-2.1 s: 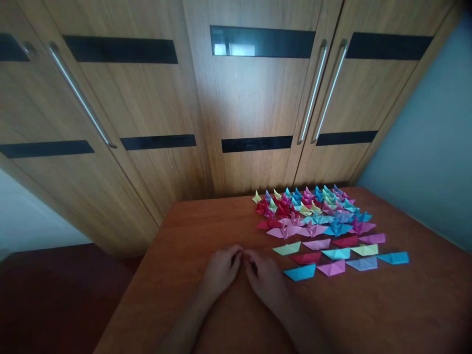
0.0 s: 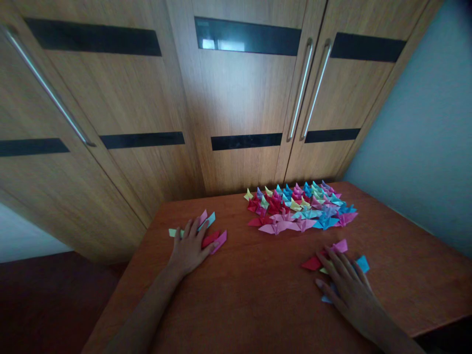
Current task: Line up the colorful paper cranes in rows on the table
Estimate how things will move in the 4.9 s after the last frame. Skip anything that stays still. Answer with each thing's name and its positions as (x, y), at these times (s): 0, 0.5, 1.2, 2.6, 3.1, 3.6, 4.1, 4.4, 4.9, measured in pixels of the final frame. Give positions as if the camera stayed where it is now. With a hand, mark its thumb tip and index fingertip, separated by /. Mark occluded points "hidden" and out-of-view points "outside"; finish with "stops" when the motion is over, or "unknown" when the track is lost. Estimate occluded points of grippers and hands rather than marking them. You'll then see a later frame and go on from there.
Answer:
blue flat paper boat: (362, 265) (245, 252) (223, 223) (232, 230) stops
lavender flat paper boat: (327, 296) (225, 320) (208, 256) stops
yellow flat paper boat: (325, 269) (222, 284) (207, 239) (215, 237) stops
red flat paper boat: (313, 263) (210, 291) hidden hidden hidden hidden hidden (191, 261) (191, 261)
red flat paper boat: (211, 239) (210, 239) hidden hidden (195, 228) stops
magenta flat paper boat: (219, 242) (207, 234) stops
magenta flat paper boat: (340, 247) (228, 247) (211, 223) (216, 223) stops
left hand: (215, 243)/(208, 222) (198, 246)/(196, 230) (200, 253)/(202, 234) (203, 250)/(206, 240) (203, 252)/(204, 235) (200, 249)/(205, 236) (219, 250)/(220, 228) (257, 245)/(256, 222) (278, 238)/(273, 215)
right hand: (320, 284)/(318, 256) (218, 316)/(213, 273) (206, 262)/(208, 237) (216, 272)/(217, 248) (216, 271)/(217, 248) (217, 272)/(217, 246) (282, 224)/(282, 210) (314, 210)/(316, 202) (310, 210)/(312, 204)

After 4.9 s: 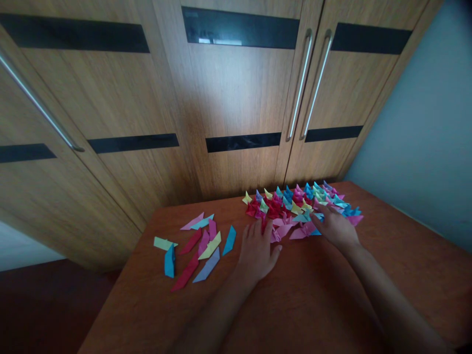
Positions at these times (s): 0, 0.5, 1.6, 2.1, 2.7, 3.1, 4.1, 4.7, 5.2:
red paper crane: hidden hidden (256, 224) hidden hidden hidden (155, 222) (154, 212) (188, 214)
pink paper crane: (281, 230) (284, 232) (286, 228) (286, 227) (280, 231) (261, 234) (167, 233) stops
pink paper crane: (303, 231) (302, 232) (302, 234) (302, 236) (295, 251) (267, 263) stops
blue paper crane: hidden hidden hidden hidden (305, 237) (281, 233) (198, 234) (189, 253) (182, 259)
mint paper crane: (303, 217) (303, 218) (304, 221) (303, 222) (293, 226) (272, 224) (188, 225) (193, 226) (198, 226)
left hand: (279, 247)/(273, 221) (280, 243)/(275, 223) (281, 231)/(273, 225) (276, 228)/(273, 228) (270, 231)/(269, 233) (250, 231)/(250, 235) (151, 232)/(153, 234) (151, 222)/(153, 222) (180, 214)/(182, 211)
right hand: (313, 214)/(314, 207) (314, 217)/(311, 214) (314, 217)/(310, 218) (313, 219)/(309, 219) (302, 221)/(297, 221) (282, 218)/(277, 219) (191, 217)/(186, 220) (182, 236)/(172, 236) (237, 229)/(230, 223)

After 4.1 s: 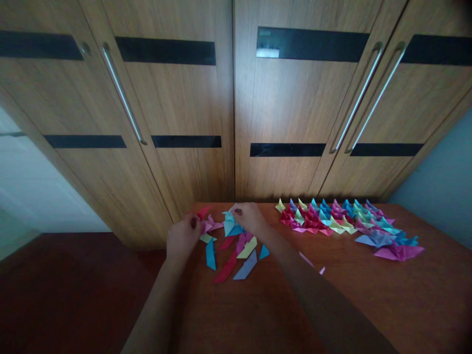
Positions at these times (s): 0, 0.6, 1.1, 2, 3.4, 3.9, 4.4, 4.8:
red paper crane: (203, 212) (204, 203) (228, 210) (221, 207) stops
pink paper crane: (311, 264) (311, 264) (311, 264) (300, 264) (236, 206) stops
blue paper crane: (235, 230) (227, 247) (220, 251) (224, 250) (194, 239) stops
magenta paper crane: (399, 252) (399, 252) (399, 252) (399, 252) hidden (379, 250) (381, 257) (258, 248)
lavender paper crane: (376, 238) (376, 238) (376, 238) (376, 238) hidden (368, 237) (373, 239) (252, 230)
left hand: (199, 221)/(198, 223) (200, 211)/(199, 211) (221, 209)/(222, 206) (220, 244)/(223, 239) (236, 245)/(242, 234) (258, 268)/(268, 260) (257, 267)/(267, 259) (221, 241)/(225, 237)
right hand: (234, 213)/(229, 215) (228, 230)/(220, 228) (285, 232)/(276, 225) (299, 254)/(295, 261) unknown

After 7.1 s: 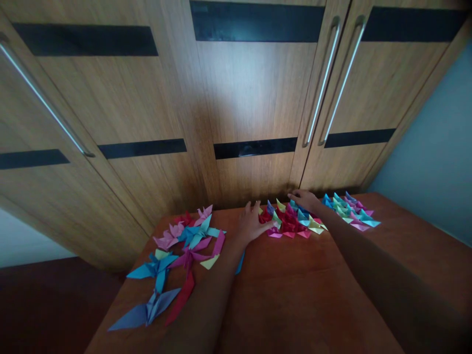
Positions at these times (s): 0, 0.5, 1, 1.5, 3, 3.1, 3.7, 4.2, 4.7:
yellow flat paper boat: (209, 262) (215, 262) (213, 272) stops
bunch of small colorful paper boats: (289, 219) (294, 238) (280, 249) (194, 255) hidden hidden hidden hidden hidden
bunch of small red and blue paper boats: hidden hidden hidden (311, 294) (311, 294) (307, 290) (287, 284) (248, 250) (224, 243)
left hand: (275, 225)/(261, 204) (291, 257)/(281, 223) (273, 263)/(270, 230) (187, 265)/(187, 244) (267, 305)/(260, 248) (274, 310)/(264, 248) (289, 304)/(282, 253) (244, 259)/(248, 233) (206, 246)/(212, 226)
right hand: (289, 195)/(292, 198) (285, 213)/(284, 212) (270, 225)/(264, 227) (208, 239)/(206, 233) (342, 259)/(336, 240) (335, 258)/(331, 241) (290, 253)/(285, 245) (253, 231)/(249, 228) (239, 214)/(235, 212)

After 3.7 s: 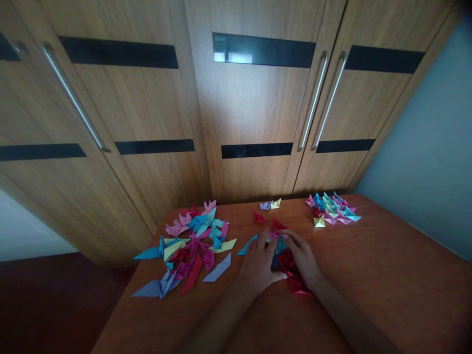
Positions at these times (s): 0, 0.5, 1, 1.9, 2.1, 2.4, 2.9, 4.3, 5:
small yellow paper boat: (275, 204) (275, 204) (275, 204) (275, 204) (275, 204) (275, 204) (275, 204) hidden (210, 225)
bunch of small red and blue paper boats: (283, 254) (251, 232) (229, 230) stops
left hand: (284, 279)/(279, 238) (247, 242)/(251, 220) (214, 230)/(220, 214) (263, 275)/(261, 259) (245, 277)/(252, 261) (225, 276)/(239, 260) (226, 273)/(241, 261) (225, 267)/(236, 258) (230, 267)/(240, 260)
right hand: (286, 236)/(281, 231) (255, 218)/(252, 216) (243, 204)/(239, 204) (259, 222)/(258, 214) (251, 224)/(246, 220) (249, 230)/(242, 224) (256, 230)/(252, 225) (261, 212)/(263, 211) (209, 234)/(203, 218)

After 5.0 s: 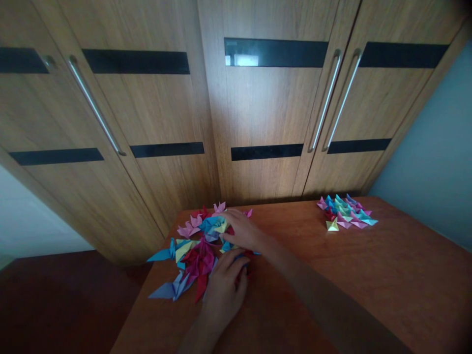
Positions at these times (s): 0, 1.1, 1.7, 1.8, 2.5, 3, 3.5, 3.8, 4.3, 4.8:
small yellow paper boat: (333, 225) (333, 225) (284, 244) (284, 244) (290, 246) (292, 242) hidden hidden hidden hidden
small pink paper boat: hidden hidden (328, 260) (325, 267) (325, 267) (347, 320) (336, 327) (336, 332) (336, 345) (337, 334)
small turquoise paper boat: (368, 219) (375, 220) (385, 230) stops
bunch of small green and blue paper boats: (342, 209) (338, 210) (311, 239) (309, 242) (312, 245) (313, 267) (304, 261) (274, 249) (232, 262) hidden
left hand: (242, 270)/(253, 263) (296, 291)/(306, 274) (308, 286)/(296, 240) (311, 284)/(296, 236) (320, 295)/(307, 241) (316, 284)/(310, 246) (299, 269)/(300, 244) (268, 253)/(270, 232) (218, 261)/(221, 249) (236, 278)/(241, 259)
right hand: (221, 236)/(215, 220) (332, 212)/(334, 204) (322, 238)/(314, 224) (327, 230)/(321, 218) (306, 222)/(302, 217) (312, 241)/(304, 235) (307, 239)/(301, 234) (276, 226)/(271, 223) (266, 226)/(259, 223) (349, 353)/(325, 305)

